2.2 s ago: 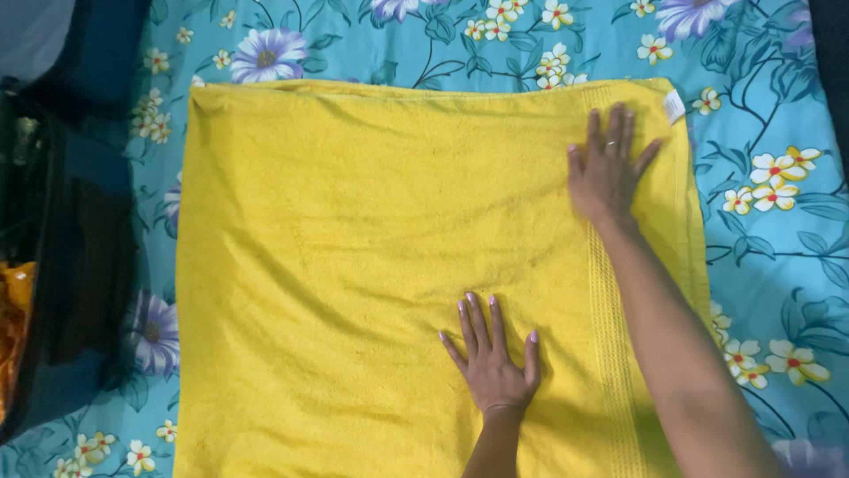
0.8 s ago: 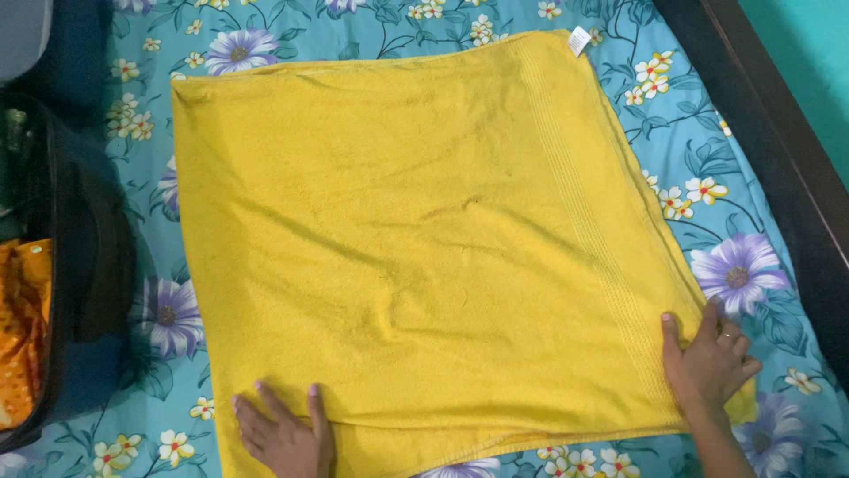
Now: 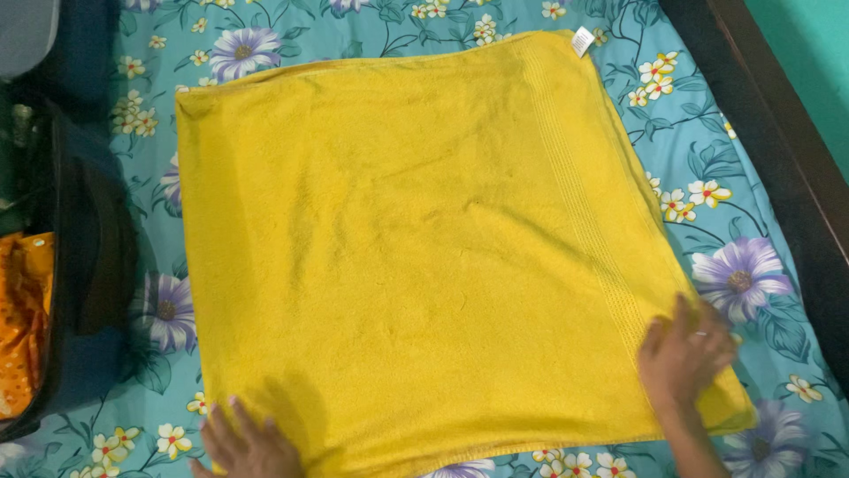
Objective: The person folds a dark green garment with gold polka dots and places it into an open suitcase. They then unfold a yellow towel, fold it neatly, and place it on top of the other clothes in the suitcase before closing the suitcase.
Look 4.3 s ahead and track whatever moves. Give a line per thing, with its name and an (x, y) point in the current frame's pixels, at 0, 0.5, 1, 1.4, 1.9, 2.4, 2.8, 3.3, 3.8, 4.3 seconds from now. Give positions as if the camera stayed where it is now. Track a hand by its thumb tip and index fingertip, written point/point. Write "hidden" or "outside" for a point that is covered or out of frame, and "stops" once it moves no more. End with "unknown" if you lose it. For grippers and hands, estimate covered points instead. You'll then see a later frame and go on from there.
yellow towel: (427, 255) (427, 255) (427, 255) (427, 255) (389, 224) (370, 232) (477, 266) (477, 266) (436, 278) (405, 246)
left hand: (266, 413)/(232, 403) (307, 337)/(267, 316) (266, 265)/(228, 231) (241, 192)/(209, 165) (194, 101)/(163, 90) (169, 98)/(155, 76) (241, 236)/(223, 203) outside outside outside/(404, 462)
right hand: (655, 320)/(681, 305) (496, 299)/(520, 266) (394, 197)/(414, 164) (321, 172)/(333, 135) (314, 102)/(316, 76) (322, 94)/(323, 68) (295, 241)/(296, 204) (371, 458)/(349, 403) outside outside/(489, 439)

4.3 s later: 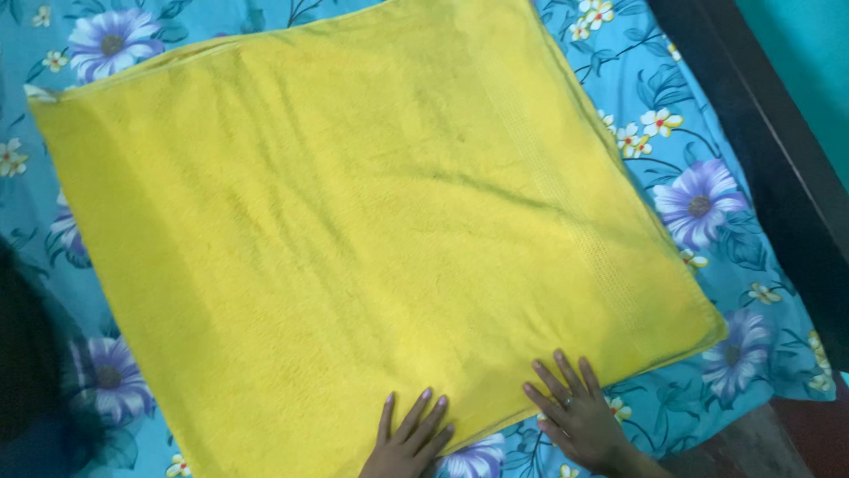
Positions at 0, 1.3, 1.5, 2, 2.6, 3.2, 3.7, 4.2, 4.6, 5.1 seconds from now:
yellow towel: (378, 226) (378, 226) (372, 189) (345, 194) (291, 205) (292, 202) (322, 191) (328, 234) stops
left hand: (442, 465)/(449, 428) (549, 50)/(518, 16) (531, 39)/outside (488, 26)/(472, 19) (309, 25)/(316, 32) (279, 61)/(273, 66) (389, 126)/(350, 85) (413, 161)/(381, 124) (346, 243)/(299, 215) (358, 255)/(314, 230)
right hand: (541, 423)/(529, 387) (639, 273)/(676, 240) (636, 271)/(674, 240) (619, 304)/(628, 266) (459, 334)/(470, 300) (433, 377)/(413, 326) (432, 323)/(435, 292) (443, 159)/(443, 113) (380, 207)/(388, 154) (340, 193)/(353, 133)

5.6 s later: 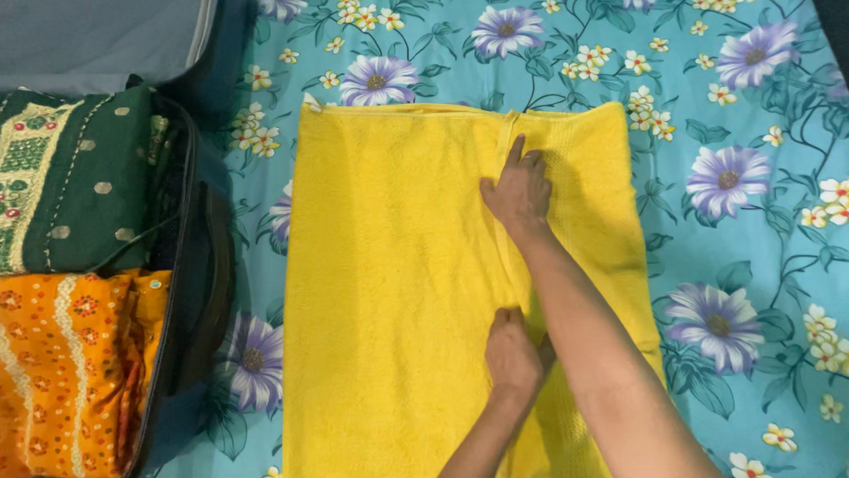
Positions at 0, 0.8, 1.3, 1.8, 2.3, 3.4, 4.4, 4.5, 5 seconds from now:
yellow towel: (471, 305) (472, 296) (472, 316) (453, 368) (478, 331) (478, 331) (523, 300) (539, 309) (520, 299)
left hand: (552, 337)/(522, 315) (564, 317)/(552, 307) (518, 322)/(481, 296) outside outside (307, 300)/(241, 277) (584, 338)/(551, 279) (631, 340)/(593, 278) (601, 403)/(583, 355)
right hand: (483, 182)/(525, 137) (555, 136)/(561, 130) (509, 201)/(518, 166) (531, 459)/(529, 394) outside (277, 233)/(325, 179) (527, 152)/(529, 99) (568, 163)/(570, 111) (568, 226)/(549, 195)

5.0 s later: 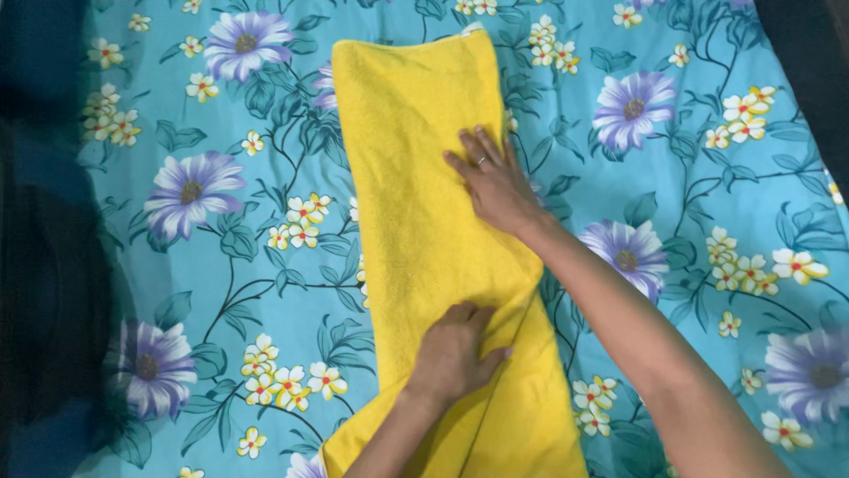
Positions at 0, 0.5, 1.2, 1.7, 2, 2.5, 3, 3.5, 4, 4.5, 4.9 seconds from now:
yellow towel: (451, 259) (459, 284) (467, 299) (474, 311) (478, 302) (487, 301) (476, 269) (454, 223) (465, 260) (483, 339) (486, 338)
left hand: (504, 353)/(488, 311) (560, 474)/(546, 412) outside outside outside outside (422, 417)/(443, 394) (421, 308)/(374, 309) (421, 349)/(370, 320) (385, 430)/(429, 400) (425, 438)/(440, 385)
right hand: (476, 182)/(452, 153) (542, 374)/(521, 348) outside outside/(614, 452) outside/(622, 465) outside (629, 371)/(597, 383) (532, 248)/(522, 245) (546, 349)/(542, 330) (604, 398)/(569, 374) (557, 388)/(528, 356)

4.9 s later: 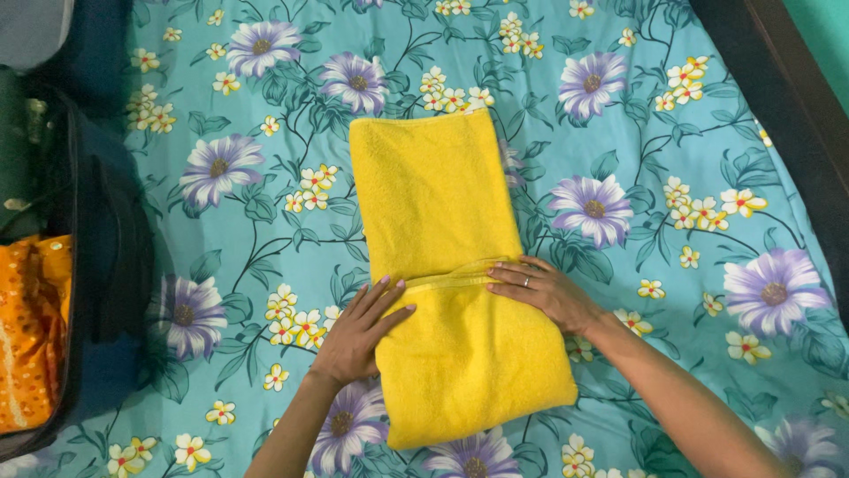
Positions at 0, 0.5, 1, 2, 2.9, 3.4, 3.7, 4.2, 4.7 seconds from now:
yellow towel: (454, 276) (416, 173) (420, 170) (407, 238) (415, 218) (417, 253) (418, 255) (423, 269) (437, 288)
left hand: (404, 354)/(414, 303) (353, 199)/(357, 215) (367, 189)/(346, 205) (314, 257)/(324, 228) (362, 229)/(351, 196) (358, 323)/(387, 291) (406, 265)/(396, 233) (400, 271)/(349, 270) (377, 290)/(360, 298)
right hand: (515, 310)/(489, 285) (497, 170)/(483, 176) (481, 170)/(499, 168) (507, 206)/(492, 196) (479, 212)/(478, 173) (505, 260)/(493, 251) (416, 257)/(412, 225) (446, 237)/(486, 208) (478, 262)/(485, 256)

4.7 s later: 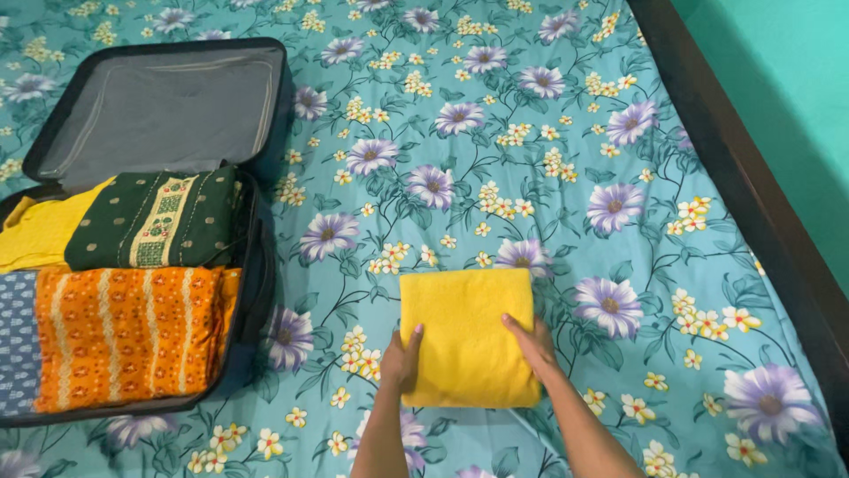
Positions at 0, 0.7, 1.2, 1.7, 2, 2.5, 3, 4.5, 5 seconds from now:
yellow towel: (468, 337) (356, 337) (210, 317) (62, 334) outside outside outside stops
left hand: (420, 329)/(403, 335) (294, 307)/(287, 314) (145, 292)/(155, 308) outside/(24, 319) outside outside (18, 302)/(12, 272) (64, 308)/(58, 272) (110, 243)/(108, 213)
right hand: (505, 321)/(511, 318) (414, 306)/(427, 311) (274, 274)/(304, 280) (142, 290)/(184, 288) (71, 300)/(117, 295) (65, 310)/(115, 302) (36, 295)/(58, 263) (23, 364)/(47, 308) (90, 261)/(104, 224)

